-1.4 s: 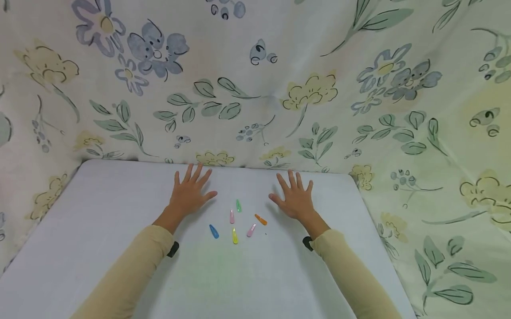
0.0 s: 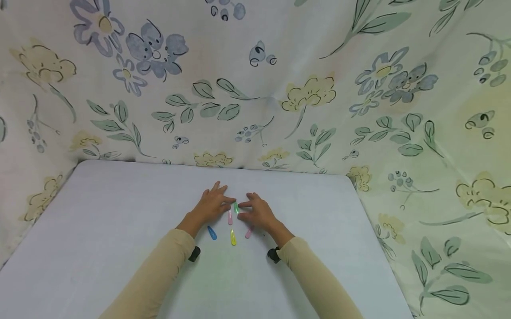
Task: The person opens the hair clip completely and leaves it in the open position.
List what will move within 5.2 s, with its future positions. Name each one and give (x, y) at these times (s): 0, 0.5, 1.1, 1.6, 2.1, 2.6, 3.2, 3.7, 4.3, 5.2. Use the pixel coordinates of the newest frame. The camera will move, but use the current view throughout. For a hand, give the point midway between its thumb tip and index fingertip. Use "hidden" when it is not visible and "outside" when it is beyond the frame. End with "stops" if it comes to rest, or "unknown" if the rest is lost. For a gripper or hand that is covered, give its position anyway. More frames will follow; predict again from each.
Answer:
green hair clip: (236, 208) (236, 209) (238, 210) (238, 210) (238, 209) (240, 203) (241, 193) stops
left hand: (232, 206) (232, 208) (232, 208) (233, 209) (233, 208) (233, 202) (234, 192) (235, 191) (235, 193) (235, 198)
right hand: (237, 212) (236, 212) (240, 213) (241, 213) (242, 211) (243, 204) (245, 196) stops

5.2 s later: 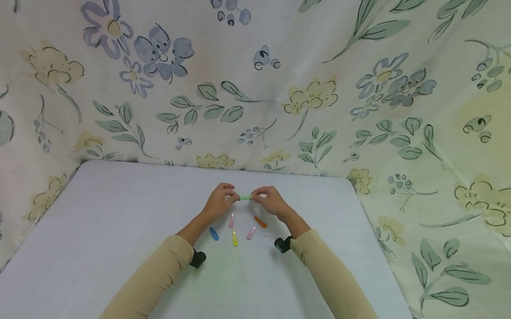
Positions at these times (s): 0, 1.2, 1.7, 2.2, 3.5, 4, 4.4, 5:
green hair clip: (245, 198) (245, 206) (248, 208) stops
orange hair clip: (261, 222) (261, 222) (261, 222) (261, 222) (259, 223) (259, 220) (257, 217) (257, 209)
left hand: (238, 199) (238, 207) (240, 209) (252, 216) (254, 222) (252, 219) (250, 217) (250, 210)
right hand: (249, 198) (250, 207) (255, 210) (262, 219) (264, 225) (262, 223) (262, 218) (260, 211)

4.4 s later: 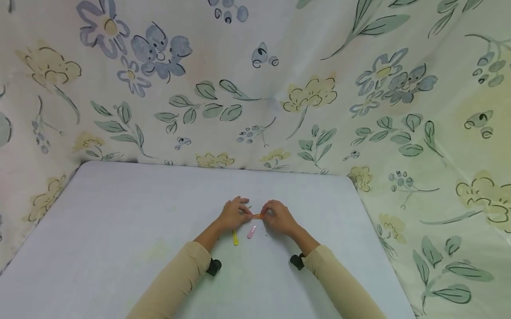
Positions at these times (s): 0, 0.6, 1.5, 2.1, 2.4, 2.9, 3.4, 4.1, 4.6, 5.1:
orange hair clip: (257, 216) (257, 208) (257, 203) (256, 202) (256, 203) (256, 205) (256, 209) (255, 213) stops
left hand: (250, 217) (250, 209) (250, 205) (250, 204) (249, 203) (249, 205) (249, 210) (249, 213) (246, 217) (248, 230)
right hand: (262, 217) (260, 210) (259, 205) (259, 203) (260, 204) (261, 204) (261, 208) (261, 212) (259, 216) (257, 226)

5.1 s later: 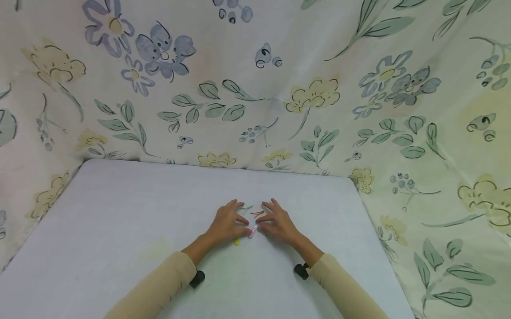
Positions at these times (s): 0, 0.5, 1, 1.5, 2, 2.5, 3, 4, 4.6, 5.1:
light pink hair clip: (252, 231) (252, 231) (253, 230) (254, 227) (253, 215) (252, 208) (252, 209) (253, 207) (254, 208) (252, 216)
left hand: (249, 230) (248, 233) (248, 234) (248, 230) (246, 214) (246, 208) (246, 208) (248, 207) (247, 208) (246, 215)
right hand: (258, 226) (256, 228) (258, 229) (259, 227) (257, 216) (257, 212) (257, 212) (259, 209) (259, 209) (257, 217)

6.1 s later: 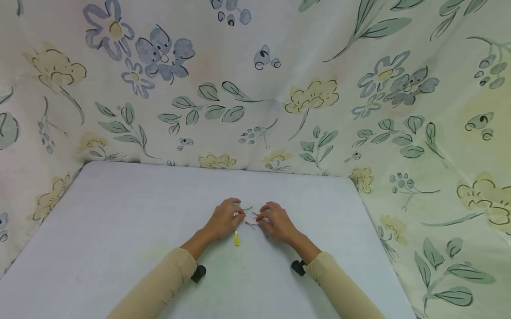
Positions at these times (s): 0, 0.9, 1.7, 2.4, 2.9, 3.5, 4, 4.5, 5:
pink hair clip: hidden (233, 222) (233, 220) (237, 218) (240, 214) (242, 206) stops
left hand: (243, 217) (235, 217) (230, 218) (232, 218) (234, 216) (236, 208) stops
right hand: (257, 223) (241, 221) (236, 224) (239, 221) (244, 215) (247, 207) stops

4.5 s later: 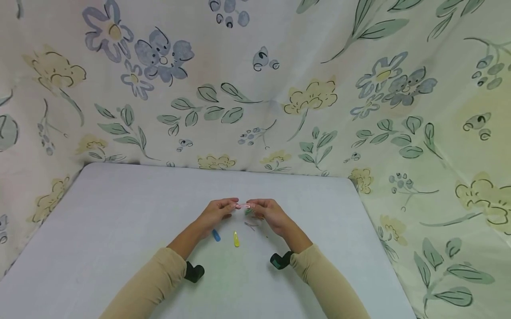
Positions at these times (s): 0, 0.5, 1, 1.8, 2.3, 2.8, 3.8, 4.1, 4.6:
pink hair clip: (244, 206) (243, 204) (242, 209) (239, 217) (240, 221) stops
left hand: (237, 208) (235, 206) (234, 211) (233, 216) (234, 222) (234, 230) stops
right hand: (247, 206) (247, 205) (247, 210) (244, 217) (244, 223) (242, 233) (238, 241) (240, 239) (243, 236)

